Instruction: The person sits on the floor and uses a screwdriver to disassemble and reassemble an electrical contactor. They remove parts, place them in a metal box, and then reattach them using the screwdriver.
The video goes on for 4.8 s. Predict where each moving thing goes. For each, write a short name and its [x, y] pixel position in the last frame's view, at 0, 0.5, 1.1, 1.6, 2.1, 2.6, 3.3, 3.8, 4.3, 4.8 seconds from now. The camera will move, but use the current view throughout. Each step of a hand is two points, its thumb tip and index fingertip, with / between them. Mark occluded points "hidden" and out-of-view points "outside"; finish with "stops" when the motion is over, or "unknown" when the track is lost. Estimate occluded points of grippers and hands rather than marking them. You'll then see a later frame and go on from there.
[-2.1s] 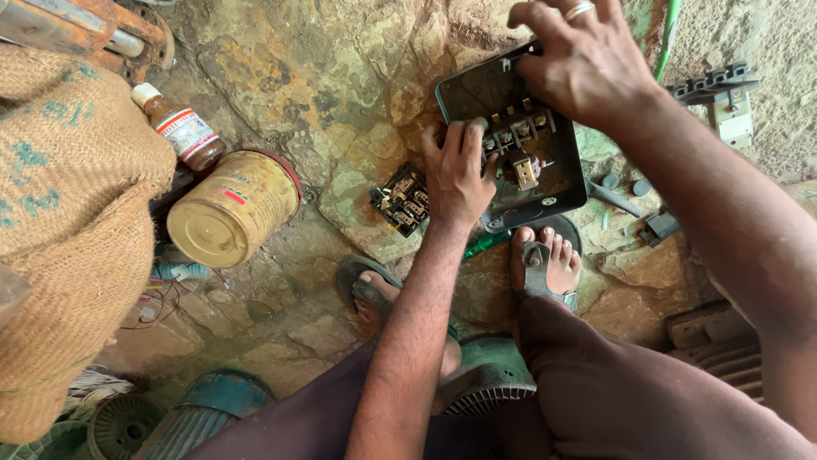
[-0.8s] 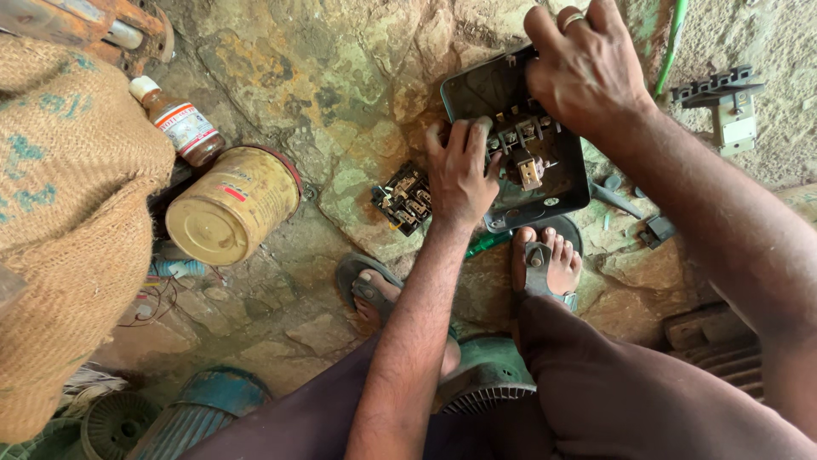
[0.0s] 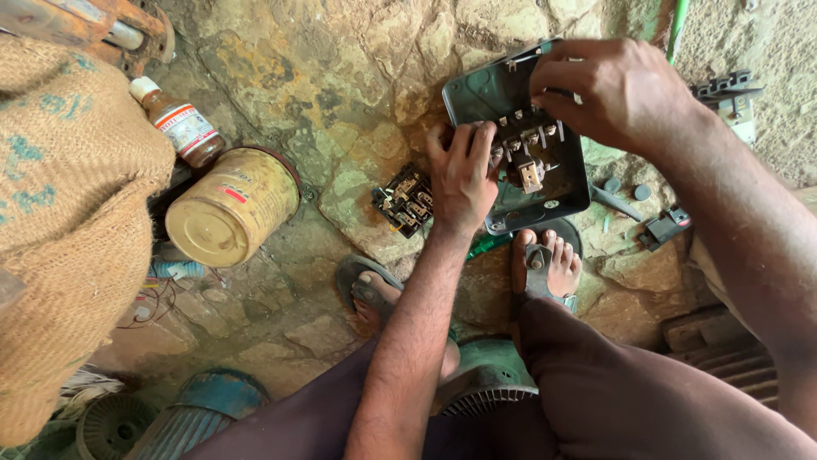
dark metal starter box with terminals: [517, 135] [518, 135] [515, 134] [519, 137] [530, 152] [538, 181] stops
small metal screw: hidden hidden hidden hidden hidden hidden [589, 228] [553, 181] [465, 115] hidden
left hand: [491, 152]/[492, 122] [485, 152]/[492, 124] [493, 154]/[488, 122] [500, 154]/[485, 116] [493, 180]/[481, 107] [532, 197]/[568, 197] [576, 231]/[576, 227] [533, 193]/[535, 191] [462, 116]/[460, 118] [400, 109]/[404, 111]
right hand: [539, 98]/[539, 85] [538, 89]/[523, 92] [542, 82]/[516, 88] [603, 104]/[600, 90] [603, 220]/[602, 209] [574, 280]/[564, 269] [592, 244]/[608, 233] [602, 214]/[606, 202] [592, 196]/[595, 182] [591, 198]/[595, 181]

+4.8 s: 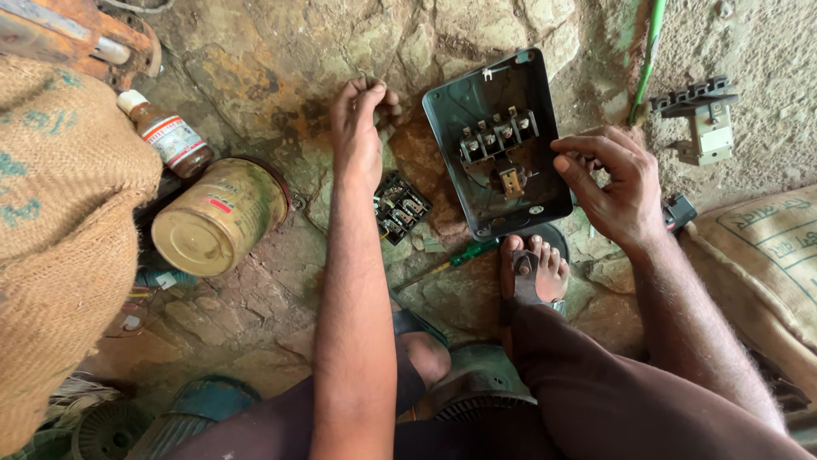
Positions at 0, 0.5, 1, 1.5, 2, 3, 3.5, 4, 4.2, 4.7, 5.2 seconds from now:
dark metal starter box with terminals: [498, 143] [498, 143] [506, 144] [503, 149] [504, 147] [506, 149] [510, 150] [508, 148] [509, 148] [509, 147] [520, 140]
left hand: [375, 89]/[380, 91] [382, 87]/[389, 92] [503, 120]/[496, 118] [492, 114]/[491, 118] [493, 120]/[489, 123] [496, 120]/[491, 128] [496, 123]/[489, 128] [479, 129]/[492, 126] [478, 131]/[490, 124] [478, 128]/[490, 112] [483, 117]/[499, 90]
right hand: [557, 162]/[560, 146] [548, 161]/[565, 113] [547, 138]/[554, 101] [543, 140]/[551, 101] [540, 143]/[545, 104] [539, 145]/[544, 105] [539, 145]/[542, 107] [539, 144]/[545, 107] [538, 144]/[543, 107] [540, 143]/[544, 105] [540, 141]/[545, 100]

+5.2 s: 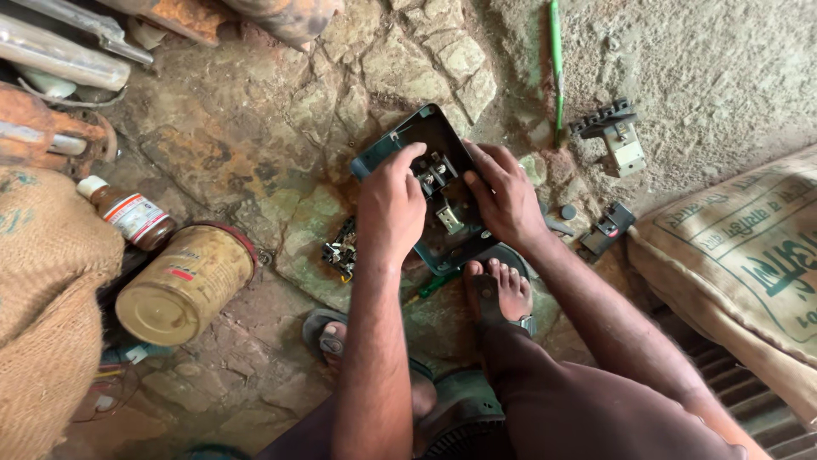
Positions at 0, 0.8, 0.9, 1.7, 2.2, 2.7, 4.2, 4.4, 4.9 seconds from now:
black and silver contactor carrier block: [615, 137] [595, 142] [562, 154] [526, 217] [531, 229] [530, 236] [611, 162] [605, 155] [600, 157]
left hand: [410, 168]/[420, 143] [560, 183]/[530, 145] [557, 176]/[544, 134] [526, 231]/[533, 172] [514, 223]/[536, 184] [514, 233]/[531, 201] [614, 187]/[593, 168] [609, 168]/[589, 166] [492, 203]/[502, 180]
right hand: [471, 178]/[468, 143] [580, 174]/[642, 126] [551, 194]/[612, 152] [591, 206]/[567, 193] [590, 207]/[567, 197] [559, 227]/[556, 207] [762, 181]/[746, 192] [741, 176]/[734, 187] [533, 187]/[529, 185]

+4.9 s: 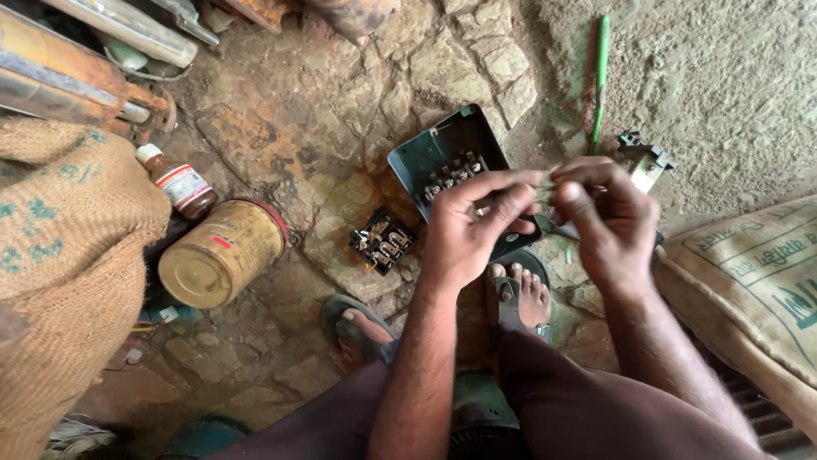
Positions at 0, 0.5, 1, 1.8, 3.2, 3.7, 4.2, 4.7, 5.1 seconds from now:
dark metal starter box with terminals: [462, 179] [462, 179] [462, 179] [469, 193] [450, 194] stops
small metal screw: [543, 189] [454, 182] hidden hidden hidden hidden hidden hidden hidden
small metal screw: hidden hidden [514, 154] [539, 149] hidden hidden hidden hidden hidden
left hand: [523, 196]/[535, 175] [440, 194]/[443, 182] [452, 157]/[451, 144] [452, 142]/[456, 133] [455, 164]/[450, 161] [454, 160]/[450, 164] [457, 164]/[456, 163] [460, 175]/[460, 168] [466, 167]/[460, 164]
right hand: [565, 185]/[561, 183] [494, 198]/[488, 177] [527, 155]/[532, 154] [548, 156]/[556, 154] [477, 188]/[469, 187] [496, 187]/[474, 187] stops

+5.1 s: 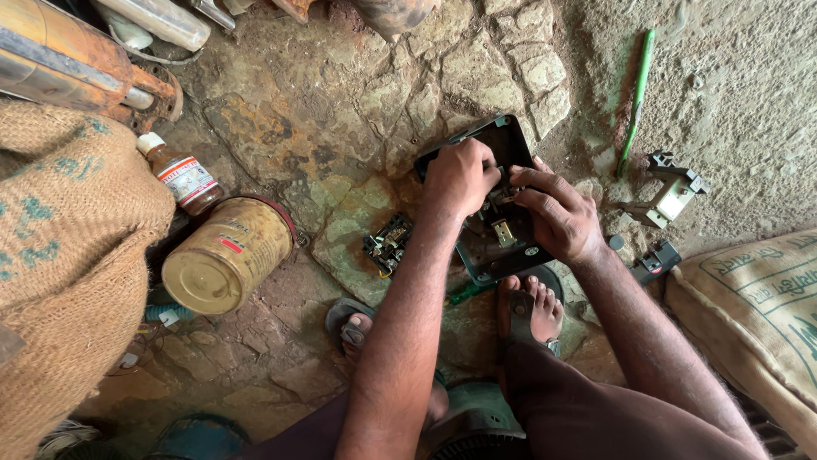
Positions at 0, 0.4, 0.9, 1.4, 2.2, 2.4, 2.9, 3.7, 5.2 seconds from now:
small metal screw: hidden hidden hidden hidden hidden hidden [510, 193] [488, 172] hidden
left hand: [497, 173]/[490, 169] [497, 173]/[488, 171] [484, 175]/[488, 170] [477, 177]/[484, 167] [483, 178]/[488, 166] [476, 177]/[490, 159] [504, 199]/[500, 183] [473, 170]/[469, 166] [463, 160]/[474, 161]
right hand: [530, 196]/[518, 195] [530, 196]/[519, 194] [530, 197]/[519, 195] [530, 197]/[519, 194] [530, 197]/[520, 195] [533, 197]/[522, 194] [531, 194]/[523, 191] [524, 203]/[515, 182] [532, 214]/[548, 186]

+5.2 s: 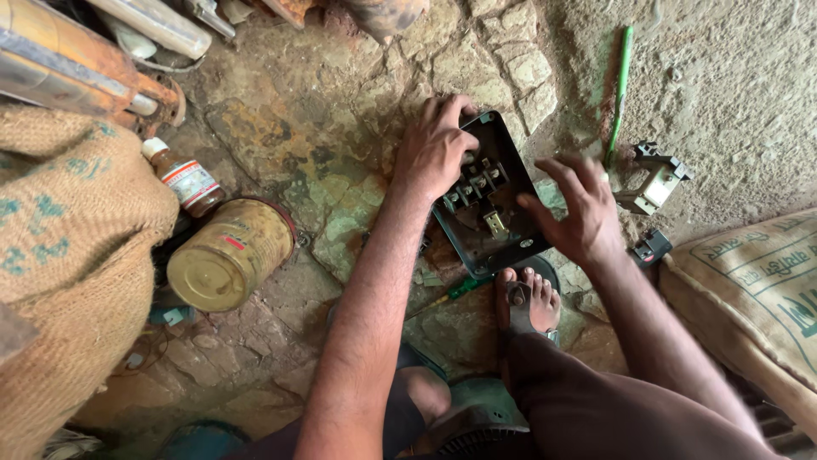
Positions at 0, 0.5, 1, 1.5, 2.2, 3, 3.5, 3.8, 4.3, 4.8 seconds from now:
dark metal starter box with terminals: [485, 194] [463, 156] [471, 151] [471, 158] [465, 167] [474, 161] stops
green-handled screwdriver: [449, 295] [449, 295] [448, 298] [493, 290] [548, 239] [548, 204] [535, 200] stops
left hand: [456, 150]/[467, 150] [417, 132]/[435, 118] [412, 135]/[431, 115] [406, 142]/[426, 120] [415, 137]/[431, 122] [408, 143]/[426, 118] [411, 142]/[427, 120] [409, 143]/[425, 122] stops
right hand: [523, 196]/[537, 168] [513, 145]/[513, 136] [472, 280]/[450, 272] [532, 297]/[513, 279] [563, 271]/[570, 252] [570, 228]/[578, 211] [551, 218]/[562, 199] [550, 217]/[560, 199] [546, 217]/[557, 202] [544, 220]/[560, 205]

